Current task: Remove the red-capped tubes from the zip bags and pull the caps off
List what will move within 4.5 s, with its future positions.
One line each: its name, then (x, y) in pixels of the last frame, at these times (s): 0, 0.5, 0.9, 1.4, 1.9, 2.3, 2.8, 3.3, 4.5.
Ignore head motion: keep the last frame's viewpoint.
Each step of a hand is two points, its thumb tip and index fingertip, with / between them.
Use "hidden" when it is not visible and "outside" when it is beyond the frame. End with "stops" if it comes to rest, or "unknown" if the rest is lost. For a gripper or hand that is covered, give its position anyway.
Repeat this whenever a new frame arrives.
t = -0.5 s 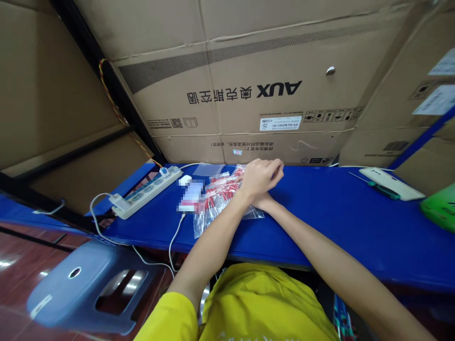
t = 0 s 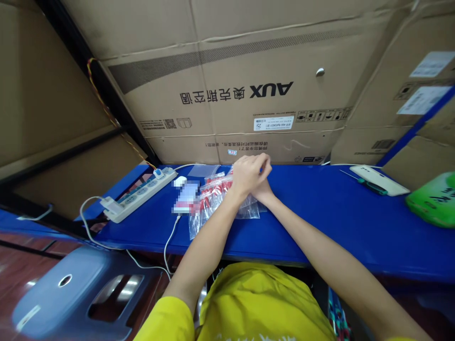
clear zip bag: hidden (260, 161) (256, 168) (259, 170) (263, 171) (266, 168) (265, 169) (262, 156) (260, 162)
left hand: (267, 162)/(268, 164) (256, 149)/(258, 161) (260, 159)/(255, 165) (264, 160)/(261, 169) (270, 160)/(265, 170) (267, 158)/(264, 169) (267, 161)/(266, 167) (258, 153)/(254, 154) (266, 161)/(259, 158)

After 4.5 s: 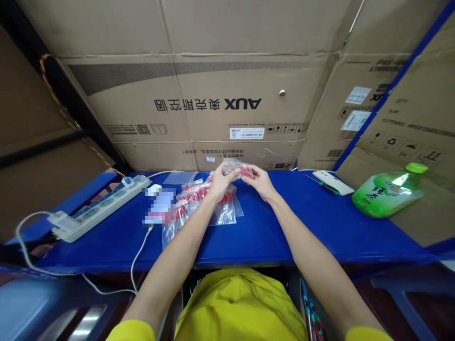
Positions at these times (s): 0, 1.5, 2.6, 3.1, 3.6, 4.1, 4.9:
clear zip bag: (237, 170) (230, 171) (231, 168) (232, 169) (232, 171) (232, 175) (216, 174)
left hand: (240, 169)/(235, 166) (232, 166)/(222, 166) (235, 171)/(231, 168) (233, 167)/(224, 165) (234, 170)/(221, 166) (240, 176)/(238, 172) (204, 166)/(199, 164)

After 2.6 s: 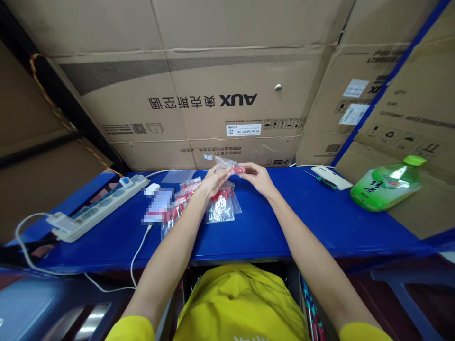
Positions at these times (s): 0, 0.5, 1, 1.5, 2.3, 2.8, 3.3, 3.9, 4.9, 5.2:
clear zip bag: (227, 166) (229, 167) (229, 168) (229, 172) (214, 172) (218, 165) (222, 167) (226, 168) (234, 164) (239, 165)
bunch of red-capped tubes: (235, 170) (237, 169) (236, 170) (238, 173) (238, 173) (245, 181) (243, 183) (241, 181) (252, 184) (252, 184)
left hand: (232, 169)/(228, 165) (230, 164)/(221, 163) (231, 168)/(218, 164) (237, 173)/(235, 169) (201, 165)/(196, 163) (207, 163)/(200, 160) (211, 167)/(206, 160) (214, 168)/(209, 160) (227, 164)/(219, 152) (230, 167)/(221, 156)
right hand: (239, 176)/(237, 167) (241, 172)/(241, 167) (238, 174)/(240, 170) (241, 171)/(240, 168) (244, 175)/(243, 172) (253, 182)/(250, 178) (243, 190)/(243, 180) (245, 189)/(244, 183) (253, 160)/(248, 165) (251, 163)/(254, 162)

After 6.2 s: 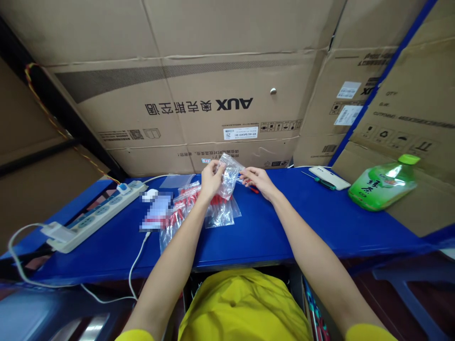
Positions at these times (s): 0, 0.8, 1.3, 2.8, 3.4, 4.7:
clear zip bag: (228, 176) (235, 186) (235, 193) (228, 186) (204, 216) (217, 236)
clear zip bag: (217, 182) (217, 182) (217, 182) (217, 182) (217, 182) (235, 164)
left hand: (226, 164)/(223, 168) (230, 163)/(229, 169) (239, 171)/(236, 175) (229, 165)/(228, 172) (207, 185)/(201, 196) (238, 162)/(238, 168)
right hand: (243, 170)/(243, 174) (244, 171)/(248, 175) (238, 178)/(241, 180) (241, 175)/(244, 178) (225, 189)/(229, 188) (241, 168)/(240, 170)

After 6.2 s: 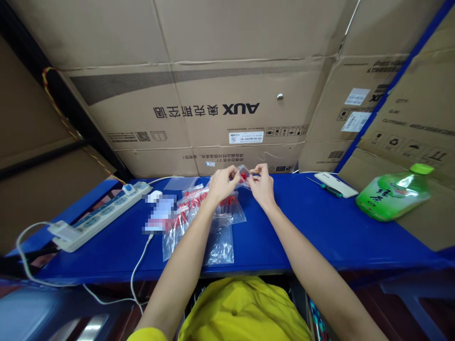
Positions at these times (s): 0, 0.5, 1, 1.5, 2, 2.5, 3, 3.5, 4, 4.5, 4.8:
clear zip bag: (243, 175) (242, 169) (237, 170) (238, 173) (239, 173) (216, 172) (224, 171) (230, 170) (232, 171) (241, 167) (240, 169)
bunch of red-capped tubes: (243, 175) (245, 173) (240, 173) (244, 174) (248, 177) (254, 179) (248, 183) (249, 184) (251, 182) (252, 183) hidden
left hand: (239, 175)/(239, 179) (235, 166)/(233, 166) (231, 167)/(227, 169) (236, 169)/(231, 171) (238, 170)/(234, 173) (209, 168)/(208, 170) (218, 168)/(216, 170) (224, 166)/(221, 169) (225, 167)/(222, 170) (236, 168)/(233, 167) (233, 168)/(229, 169)
right hand: (251, 177)/(250, 171) (253, 176)/(249, 163) (247, 179)/(247, 168) (243, 181)/(246, 170) (243, 180)/(246, 175) (254, 180)/(256, 177) (252, 189)/(256, 190) (253, 194)/(252, 180) (257, 194)/(254, 178) (251, 172)/(249, 175) (254, 171)/(253, 173)

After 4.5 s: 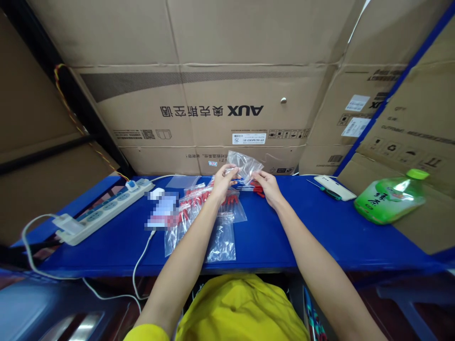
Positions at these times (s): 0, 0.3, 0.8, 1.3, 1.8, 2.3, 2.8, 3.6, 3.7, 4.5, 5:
clear zip bag: (244, 167) (243, 169) (246, 178) (244, 187) (242, 189) (241, 188) (237, 189) (235, 192) (231, 199) (214, 227) (203, 227)
zip bag of red-capped tubes: (173, 233) (173, 233) (173, 233) (173, 233) (173, 233) (173, 233) (173, 233) (173, 233) (173, 233) (178, 218) (228, 178)
left hand: (239, 168)/(235, 167) (236, 168)/(231, 169) (248, 172)/(246, 171) (249, 174)/(247, 176) (247, 171)/(245, 175) (245, 170)/(243, 174) (243, 171)/(240, 175) (235, 168)/(233, 176) (223, 176)/(221, 182) (169, 218)/(159, 209) (222, 174)/(227, 170)
right hand: (254, 172)/(251, 176) (256, 172)/(256, 174) (250, 176)/(249, 179) (249, 176)/(248, 179) (247, 177)/(247, 180) (248, 176)/(250, 182) (247, 177)/(253, 189) (245, 176)/(244, 184) (239, 182)/(239, 189) (216, 220)/(218, 217) (234, 184)/(231, 186)

